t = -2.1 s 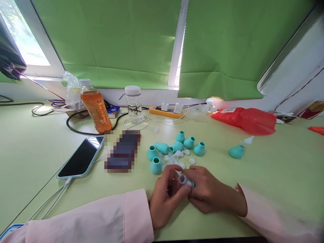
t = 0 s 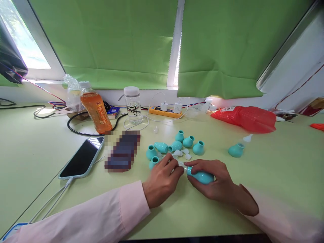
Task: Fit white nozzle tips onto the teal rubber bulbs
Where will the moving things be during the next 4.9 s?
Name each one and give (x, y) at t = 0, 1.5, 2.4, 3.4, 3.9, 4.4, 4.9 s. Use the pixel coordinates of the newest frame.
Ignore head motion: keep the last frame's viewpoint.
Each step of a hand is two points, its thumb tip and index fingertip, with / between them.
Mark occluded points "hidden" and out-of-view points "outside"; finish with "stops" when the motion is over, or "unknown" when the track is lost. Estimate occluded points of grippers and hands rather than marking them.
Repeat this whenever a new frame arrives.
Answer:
teal rubber bulb: (202, 177) (196, 169) (214, 200) (210, 132) (205, 139) stops
teal rubber bulb: (235, 151) (235, 151) (235, 151) (235, 151) (235, 151) (226, 134) (180, 190)
clear plastic connector tube: (182, 167) (178, 164) (189, 225) hidden hidden hidden hidden
clear plastic connector tube: (242, 142) (242, 142) (242, 142) hidden hidden (252, 135) hidden
white nozzle tip: (248, 138) (248, 138) (248, 138) (248, 138) (258, 138) (271, 137) (186, 187)
left hand: (181, 169)/(183, 173) (168, 159)/(170, 160) (188, 207)/(182, 215) (178, 180)/(178, 183) (179, 181)/(180, 183) (190, 194)/(190, 183) (189, 198)/(189, 184)
right hand: (192, 175)/(192, 173) (187, 168)/(191, 165) (226, 229)/(209, 204) (211, 132)/(214, 132) (235, 127)/(253, 112) (243, 141)/(264, 135) (176, 191)/(185, 201)

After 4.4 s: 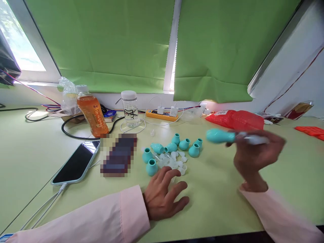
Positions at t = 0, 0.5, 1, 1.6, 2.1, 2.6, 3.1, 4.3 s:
teal rubber bulb: (219, 136) (176, 192) (174, 190) (171, 187) (170, 183) stops
clear plastic connector tube: (241, 138) hidden hidden (176, 177) (180, 177) (175, 170) (167, 168) (184, 155)
white nozzle tip: (258, 140) (183, 188) (186, 190) hidden hidden hidden hidden hidden
right hand: (234, 143)/(252, 138) (173, 193)/(182, 202) (161, 185)/(181, 199) (162, 154)/(167, 151) (183, 181)/(177, 179) (182, 172)/(175, 174) (164, 168)/(171, 171) (174, 162)/(183, 161)

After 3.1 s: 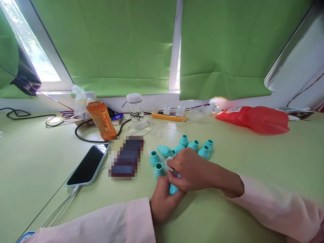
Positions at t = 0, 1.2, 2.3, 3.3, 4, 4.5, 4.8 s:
teal rubber bulb: (174, 188) (176, 188) (175, 128) (169, 142) stops
clear plastic connector tube: (175, 172) (192, 160) (193, 128) hidden (178, 173) (179, 174) (179, 176)
left hand: (185, 183)/(185, 181) (188, 193)/(185, 191) (185, 188)/(189, 175) (178, 186)/(184, 195) (179, 178)/(184, 187) (181, 177)/(181, 186) (183, 179)/(180, 190)
right hand: (172, 173)/(179, 176) (181, 167)/(192, 167) (181, 131)/(181, 130) (167, 177)/(169, 178) (187, 173)/(183, 172) (186, 176)/(183, 177) (188, 180)/(186, 180)

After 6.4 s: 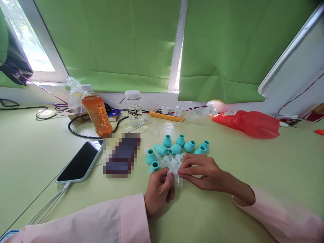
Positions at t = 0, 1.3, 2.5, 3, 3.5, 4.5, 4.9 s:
teal rubber bulb: (154, 168) (154, 168) (154, 168) (149, 155) stops
teal rubber bulb: (150, 157) (150, 157) (150, 157) (146, 146) stops
teal rubber bulb: (175, 149) (175, 149) (175, 149) (173, 141) stops
teal rubber bulb: (180, 140) (180, 140) (180, 140) (181, 138) (175, 135) stops
teal rubber bulb: (189, 146) (189, 146) (189, 146) (188, 143) (186, 141) stops
clear plastic connector tube: hidden hidden hidden hidden (173, 172) (175, 176) (177, 179)
pile of white and clear nozzle parts: (172, 163) (172, 163) (171, 166) (168, 154) (170, 156) (173, 156) (173, 156)
left hand: (176, 170)/(173, 184) (182, 181)/(176, 191) (174, 181)/(169, 182) (172, 165)/(167, 164) (173, 176)/(168, 173) (170, 181)/(174, 170) (175, 185)/(174, 178)
right hand: (182, 175)/(180, 178) (184, 157)/(185, 158) (180, 180)/(175, 168) (176, 163)/(174, 156) (181, 159)/(177, 155) (184, 176)/(182, 177) (183, 177)/(181, 178)

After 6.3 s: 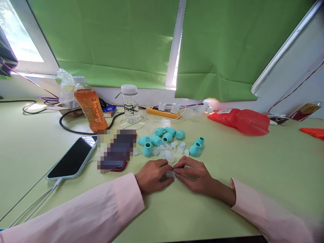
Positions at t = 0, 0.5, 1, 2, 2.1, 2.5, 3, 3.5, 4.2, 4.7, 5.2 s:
clear plastic connector tube: (171, 174) (170, 174) (171, 174) (171, 175) (171, 174) (172, 174) (172, 175) (172, 174) (172, 172) (171, 173) (170, 165)
left hand: (173, 179)/(173, 173) (173, 178)/(173, 173) (173, 178)/(174, 172) (173, 178)/(173, 173) (172, 178)/(172, 174) (172, 178)/(174, 172) (172, 177)/(174, 172) (172, 178)/(174, 172) (171, 177)/(174, 169) (171, 177)/(173, 173) (169, 170)/(176, 162)
right hand: (178, 175)/(173, 175) (178, 177)/(174, 178) (178, 177)/(175, 178) (177, 177)/(175, 178) (180, 174)/(175, 173) (187, 177)/(178, 178) (185, 178)/(178, 180) (184, 177)/(177, 179) (190, 162)/(188, 155) (189, 151)/(191, 144) (189, 156)/(192, 142)

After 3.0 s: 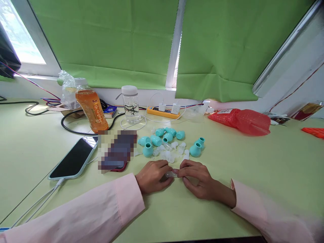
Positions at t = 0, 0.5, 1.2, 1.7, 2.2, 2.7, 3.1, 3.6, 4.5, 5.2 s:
teal rubber bulb: (195, 151) (195, 151) (195, 151) (194, 150) (193, 151) (177, 174) (184, 171) (188, 174) stops
clear plastic connector tube: (172, 175) (172, 175) (172, 172) (171, 173) (170, 165) (168, 162) (171, 165) (175, 169) (175, 171) (176, 173)
left hand: (172, 178)/(174, 172) (172, 178)/(174, 173) (172, 177)/(174, 169) (171, 177)/(173, 173) (169, 170)/(176, 163) (167, 169)/(168, 168) (167, 170)/(175, 161) (170, 174)/(177, 166) (174, 178)/(178, 169) (173, 177)/(178, 171)
right hand: (185, 178)/(178, 181) (184, 177)/(177, 179) (190, 162)/(188, 155) (190, 151)/(191, 144) (189, 156)/(192, 142) (178, 185)/(174, 165) (181, 178)/(174, 165) (183, 178)/(179, 168) (184, 174)/(181, 170) (185, 174)/(181, 174)

